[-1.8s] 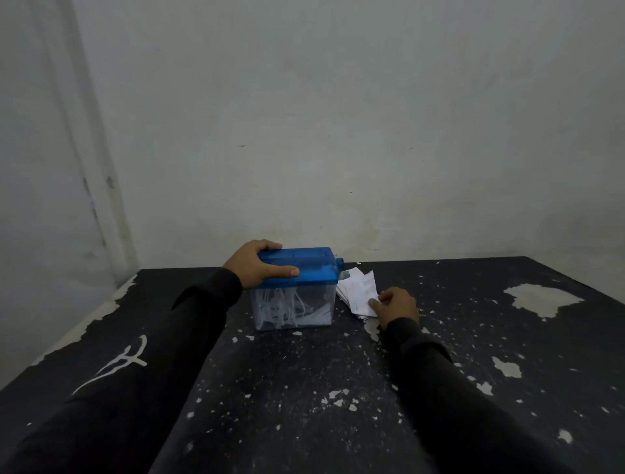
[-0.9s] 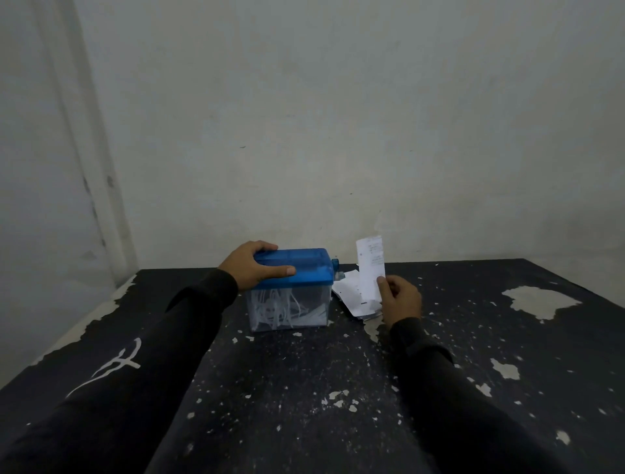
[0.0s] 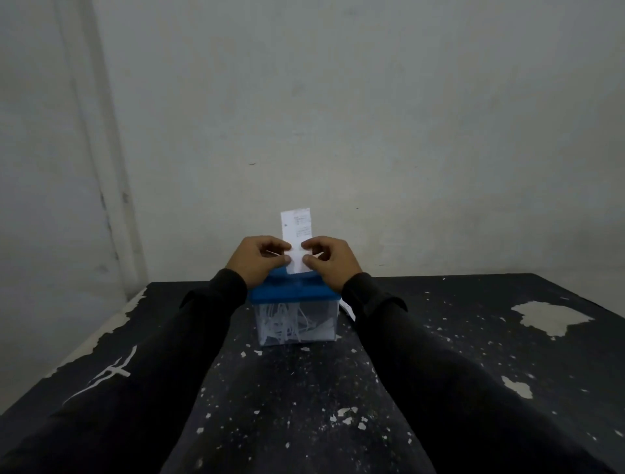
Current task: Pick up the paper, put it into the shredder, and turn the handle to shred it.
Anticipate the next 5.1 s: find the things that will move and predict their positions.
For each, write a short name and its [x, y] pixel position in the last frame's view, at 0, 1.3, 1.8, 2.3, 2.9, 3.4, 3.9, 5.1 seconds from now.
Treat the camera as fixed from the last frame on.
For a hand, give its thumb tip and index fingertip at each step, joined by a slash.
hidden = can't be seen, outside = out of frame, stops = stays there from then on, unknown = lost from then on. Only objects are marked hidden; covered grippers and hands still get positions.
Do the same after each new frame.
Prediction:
white printed paper slip: [297, 240] [283, 244] [292, 261] stops
shredder crank handle: hidden hidden hidden [343, 266] [348, 296] [347, 262] [344, 266] [352, 270]
left hand: [287, 260]/[290, 251] [281, 268]/[262, 242] [307, 282]/[297, 267] [304, 282]/[295, 268] [306, 283]/[295, 267] [305, 283]/[297, 267] [307, 284]/[295, 268] [303, 287]/[298, 272]
right hand: [307, 258]/[304, 247] [311, 282]/[329, 264] [330, 262]/[342, 261] [348, 249]/[349, 253] [356, 294]/[358, 313] [351, 248]/[352, 259] [346, 246]/[348, 253] [360, 261]/[359, 278]

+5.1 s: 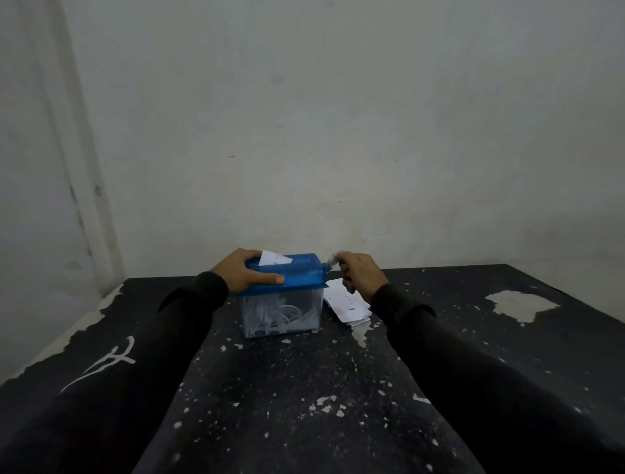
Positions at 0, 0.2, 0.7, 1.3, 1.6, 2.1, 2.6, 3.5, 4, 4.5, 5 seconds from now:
white paper slip with black marks: hidden hidden hidden [349, 301] [349, 301] [350, 301] [364, 289] [303, 234] [262, 233] [265, 236] [269, 255]
shredder crank handle: [331, 262] [329, 255] [333, 277] [332, 259] [327, 257] [328, 255] [328, 255] [328, 255] [328, 255] [331, 260] [333, 266]
left hand: [283, 280]/[279, 265] [282, 281]/[278, 267] [284, 281]/[273, 259] [289, 282]/[274, 258] [288, 281]/[274, 257] [287, 280]/[274, 258] [287, 280]/[273, 259] [299, 254]/[298, 241] [262, 254]/[266, 246] [263, 262]/[265, 256] [283, 274]/[274, 264]
right hand: [340, 254]/[339, 270] [333, 231]/[336, 254] [335, 279]/[340, 292] [342, 249]/[345, 261] [334, 244]/[346, 264] [354, 309]/[364, 309] [370, 292]/[370, 307] [317, 239]/[314, 233] [302, 259]/[327, 244] [296, 272]/[326, 279] [290, 271]/[325, 289]

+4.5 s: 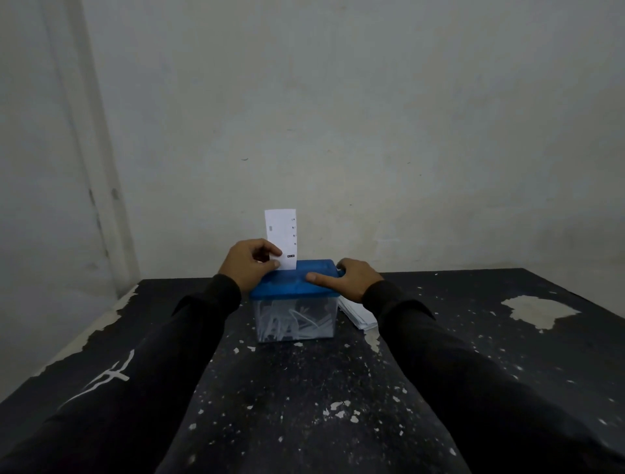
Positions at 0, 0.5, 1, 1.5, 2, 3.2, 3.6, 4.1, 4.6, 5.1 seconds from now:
white paper slip with black marks: [281, 239] [285, 259] [285, 259] [285, 259] [285, 259] [285, 259] [285, 259] [285, 259] [285, 259] hidden
shredder crank handle: [344, 263] [346, 269] [349, 275] [342, 267] [345, 292] [345, 272] [347, 281] [346, 301] [343, 268] [345, 285]
left hand: [276, 264]/[278, 259] [296, 277]/[287, 267] [301, 284]/[292, 269] [299, 284]/[290, 270] [300, 285]/[293, 271] [293, 285]/[275, 272] [293, 286]/[275, 271] [290, 286]/[275, 271] [291, 286]/[278, 266] [290, 286]/[279, 266]
right hand: [309, 275]/[338, 282] [304, 274]/[337, 292] [355, 252]/[353, 264] [345, 250]/[343, 257] [356, 294]/[356, 319] [349, 251]/[345, 261] [350, 263]/[348, 276] [354, 300]/[354, 324] [352, 245]/[342, 263] [347, 276]/[348, 289]

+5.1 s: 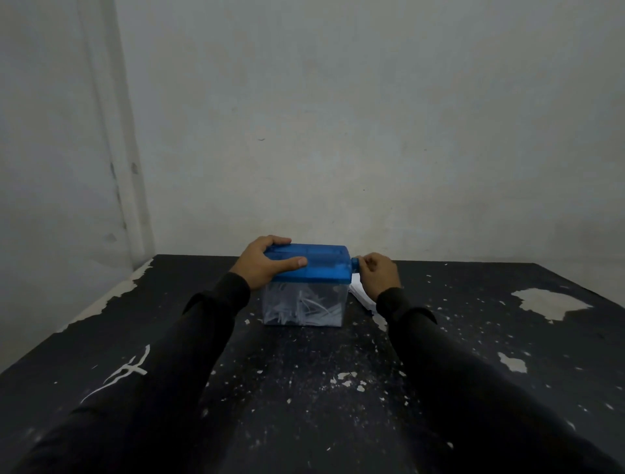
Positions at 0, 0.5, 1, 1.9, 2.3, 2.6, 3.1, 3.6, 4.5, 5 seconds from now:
long white paper slip: hidden hidden [381, 288] [339, 212] [298, 210] [295, 210] [297, 217] [302, 219] [315, 241] [315, 241]
shredder crank handle: [356, 265] [360, 277] [361, 280] [361, 280] [361, 280] [361, 280] [361, 280] [359, 268] [358, 264] [365, 261]
left hand: [302, 260]/[292, 243] [303, 259]/[292, 242] [303, 260]/[291, 243] [298, 237]/[287, 220] [293, 229]/[294, 233] [285, 225]/[286, 226] [285, 244]/[284, 237] [286, 244]/[285, 237] [314, 264]/[299, 242] [319, 260]/[299, 241]
right hand: [358, 257]/[358, 270] [372, 261]/[373, 284] [380, 298]/[392, 296] [351, 212]/[354, 213] [307, 207]/[311, 202] [306, 238]/[310, 233] [326, 262]/[336, 247] [354, 278]/[343, 249] [356, 250]/[362, 270] [374, 248]/[371, 265]

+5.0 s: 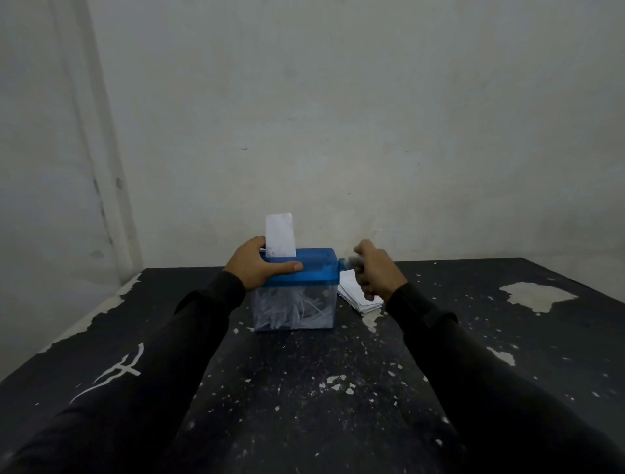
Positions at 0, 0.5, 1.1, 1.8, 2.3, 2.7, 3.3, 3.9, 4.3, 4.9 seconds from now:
greyish white paper slip: hidden hidden hidden hidden [357, 289] [357, 289] [366, 285] [369, 231] [310, 226] [280, 223]
shredder crank handle: [350, 263] [345, 261] [347, 254] [344, 280] [345, 247] [343, 249] [343, 249] [343, 249] [343, 249] hidden
left hand: [303, 265]/[284, 247] [299, 264]/[283, 246] [299, 265]/[281, 254] [300, 264]/[284, 250] [302, 265]/[285, 250] [300, 264]/[285, 250] [299, 265]/[285, 250] [286, 244]/[286, 246] [290, 239]/[291, 236] [269, 245]/[267, 248]
right hand: [358, 250]/[355, 266] [346, 248]/[349, 258] [359, 242]/[356, 257] [350, 273]/[353, 295] [350, 231]/[350, 248] [361, 270]/[369, 281] [374, 292]/[378, 300] [382, 249]/[382, 239] [326, 215]/[331, 193] [319, 237]/[335, 229]

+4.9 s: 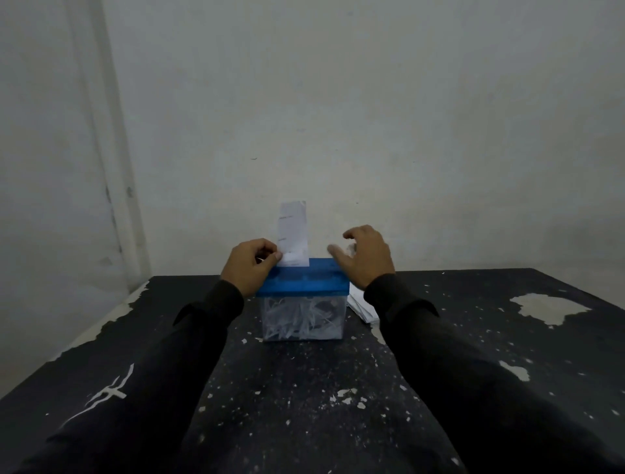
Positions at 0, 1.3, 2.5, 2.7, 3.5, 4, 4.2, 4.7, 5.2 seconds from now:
greyish white paper slip: [293, 235] [296, 255] [296, 255] [296, 255] [296, 255] [296, 255] hidden hidden hidden
white paper slip: [362, 304] [362, 304] [362, 304] [362, 304] [362, 304] [362, 304] [362, 304] [362, 304] [381, 300]
shredder crank handle: hidden [359, 261] [359, 272] [355, 258] [356, 285] [354, 259] [355, 270] [355, 286] [355, 286]
left hand: [279, 255]/[277, 258] [310, 280]/[289, 265] [310, 271]/[293, 263] [308, 271]/[293, 264] [310, 271]/[295, 265] [307, 272]/[295, 257] stops
right hand: [329, 247]/[344, 239] [368, 245]/[366, 254] [370, 267]/[361, 285] [362, 240]/[355, 259] [364, 277]/[369, 305] [354, 233]/[363, 244] [353, 250]/[359, 262] [375, 300]/[390, 302] [390, 303]/[394, 307]

